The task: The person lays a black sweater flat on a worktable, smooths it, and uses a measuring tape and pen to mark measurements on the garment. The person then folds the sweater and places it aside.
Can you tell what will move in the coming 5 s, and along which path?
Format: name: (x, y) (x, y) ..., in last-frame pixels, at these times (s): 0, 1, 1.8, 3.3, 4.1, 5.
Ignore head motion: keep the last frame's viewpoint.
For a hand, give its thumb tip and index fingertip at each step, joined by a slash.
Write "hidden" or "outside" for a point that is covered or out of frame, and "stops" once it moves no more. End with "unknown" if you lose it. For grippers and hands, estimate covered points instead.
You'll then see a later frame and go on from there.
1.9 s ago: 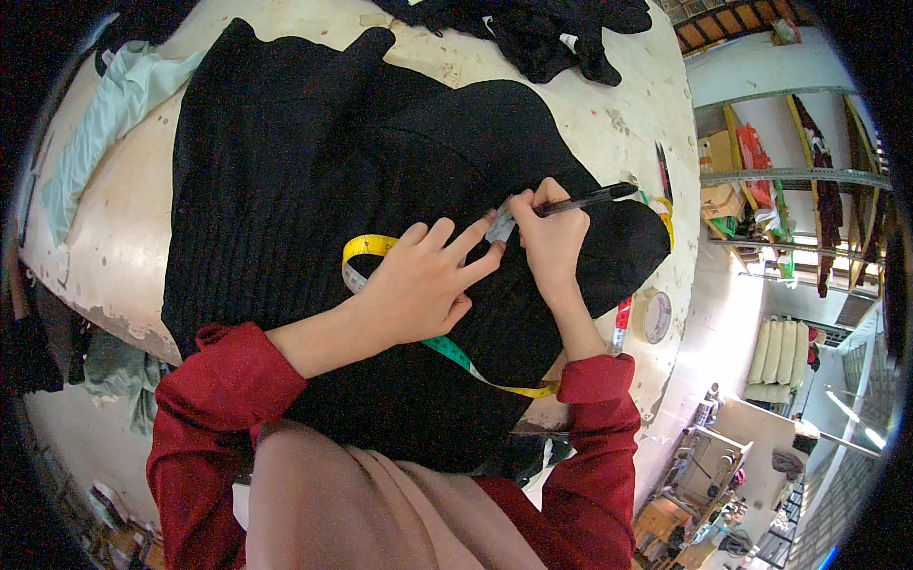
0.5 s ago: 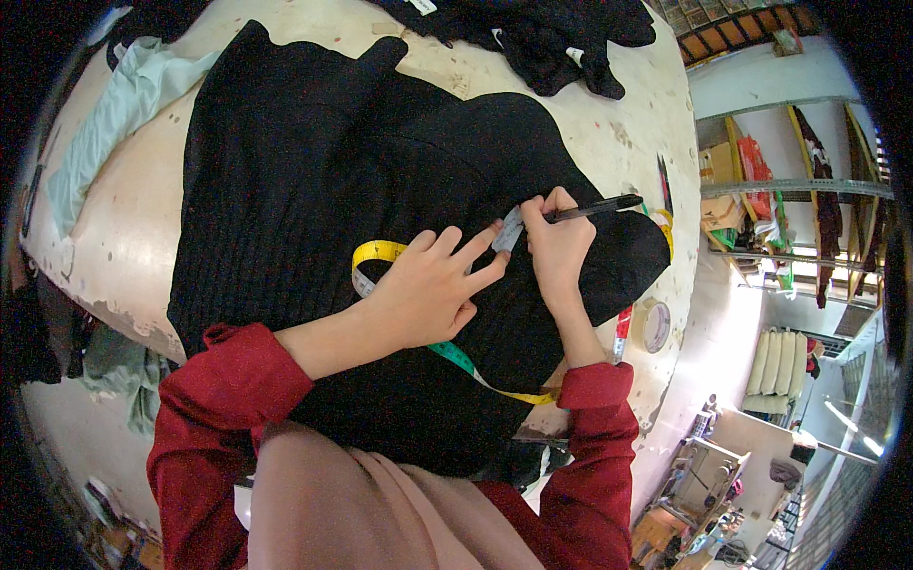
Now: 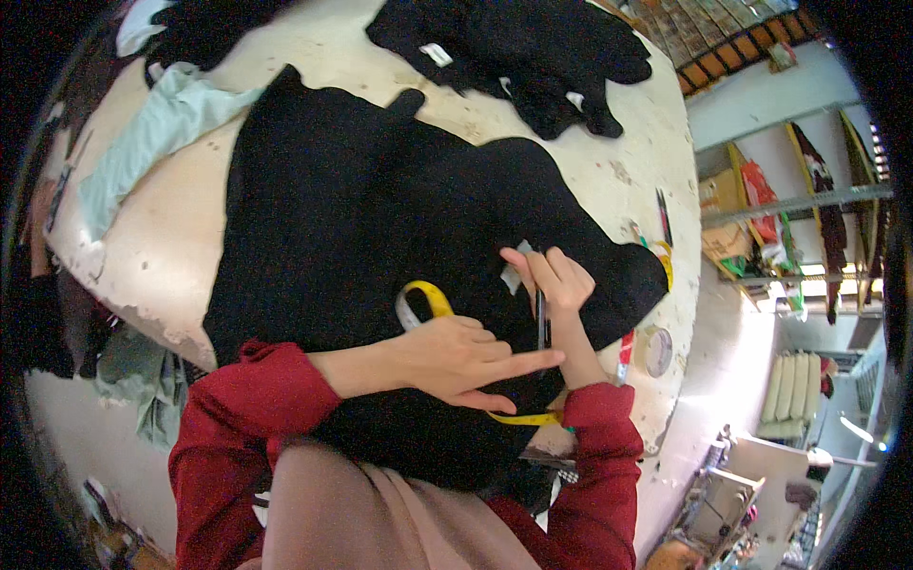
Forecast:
black ribbed sweater with tape label: (399, 249) (399, 249) (405, 289) (435, 254) (476, 180) (470, 230)
black pen: (542, 313) (657, 309) hidden (663, 288) stops
multicolored measuring tape: (492, 410) (525, 423) (670, 311) (665, 277) stops
left hand: (507, 402)/(543, 355) (425, 376)/(443, 347) (300, 303)/(306, 270) (238, 378)/(248, 363) (518, 336)/(527, 310) (504, 269)/(533, 246)
right hand: (505, 253)/(530, 263) (677, 279)/(682, 256) (736, 297)/(729, 281) (545, 430)/(555, 421) (533, 378)/(538, 370) (510, 377)/(581, 388)

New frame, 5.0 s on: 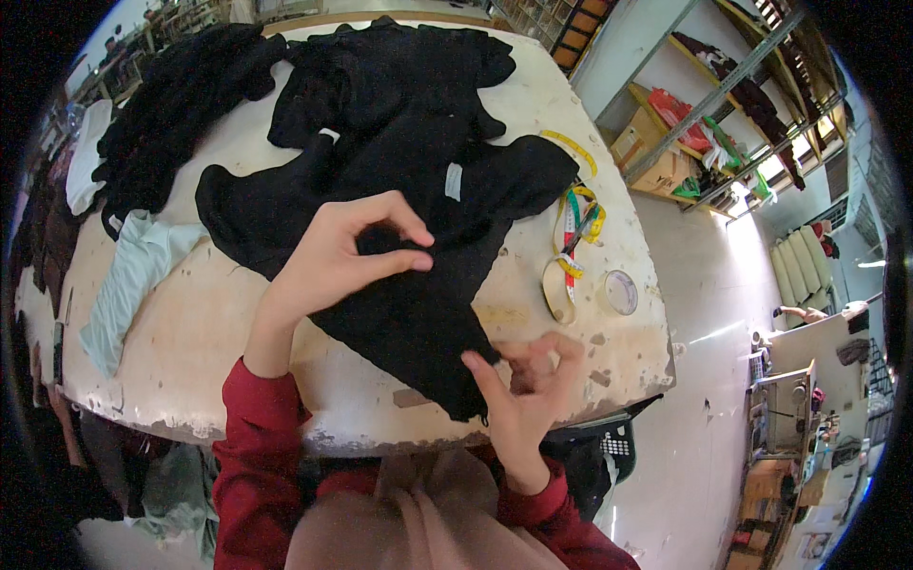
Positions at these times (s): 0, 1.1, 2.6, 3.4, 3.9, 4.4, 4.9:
black ribbed sweater with tape label: (407, 264) (387, 262) (349, 329) (300, 330) (355, 379) (386, 372) (400, 376)
left hand: (413, 272)/(422, 245) (413, 245)/(409, 227) (192, 461)/(146, 427) (173, 419)/(167, 414) (164, 327)/(153, 308) (421, 216)/(398, 196) (477, 225)/(460, 220)
right hand: (467, 356)/(528, 339) (445, 349)/(479, 334) (740, 308)/(744, 281) (288, 186)/(300, 184) (479, 283)/(468, 279) (475, 293)/(477, 288) (515, 288)/(513, 296)

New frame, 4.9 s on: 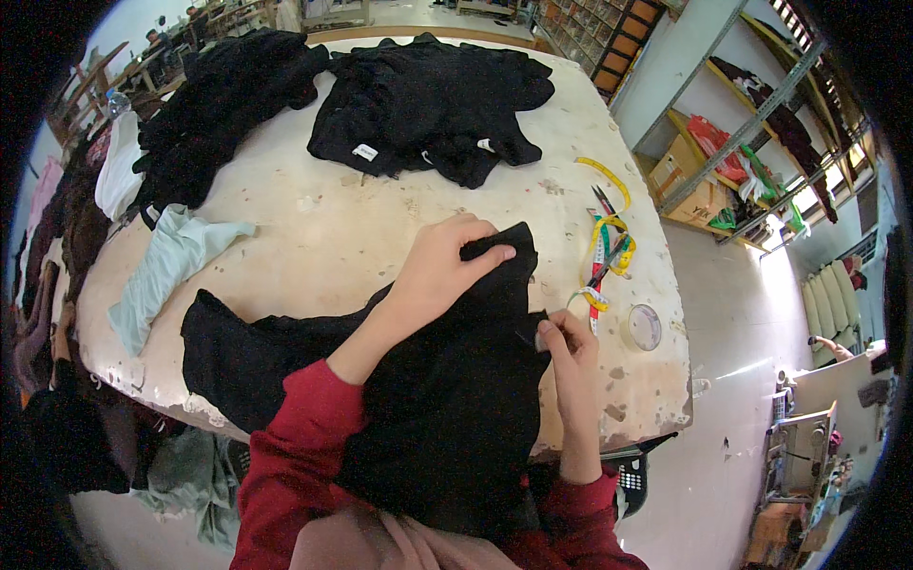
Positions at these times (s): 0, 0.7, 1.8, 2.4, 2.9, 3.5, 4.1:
black ribbed sweater with tape label: (421, 392) (433, 415) (467, 406) (460, 417) (546, 496) (566, 500) hidden
left hand: (508, 254)/(492, 247) (537, 309)/(524, 303) (374, 352)/(368, 335) (334, 351)/(341, 326) (469, 463)/(492, 418) (435, 229)/(439, 222) (418, 141)/(422, 125)
right hand: (541, 319)/(538, 326) (562, 327)/(580, 323) (674, 373)/(679, 370) (622, 399)/(624, 394) (593, 547)/(602, 528) (642, 409)/(662, 396) (603, 276)/(620, 251)

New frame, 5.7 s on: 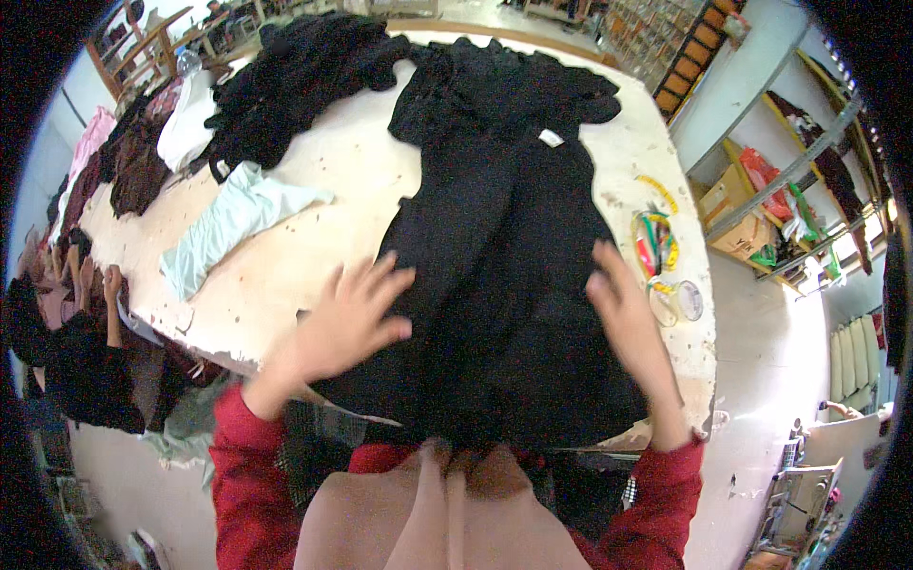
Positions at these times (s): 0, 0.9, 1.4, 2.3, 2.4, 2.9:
black garment with white tag: (492, 292) (490, 310) (492, 309) (497, 304) (494, 303) (502, 273)
left hand: (401, 323)/(406, 274) (320, 411)/(316, 370) (326, 413)/(329, 385) (482, 254)/(479, 239) (493, 263)/(489, 251) (452, 189)/(440, 203)
right hand: (591, 288)/(606, 249) (400, 427)/(400, 417) (404, 423)/(405, 412) (514, 288)/(514, 275) (515, 284)/(519, 269) (561, 314)/(556, 307)

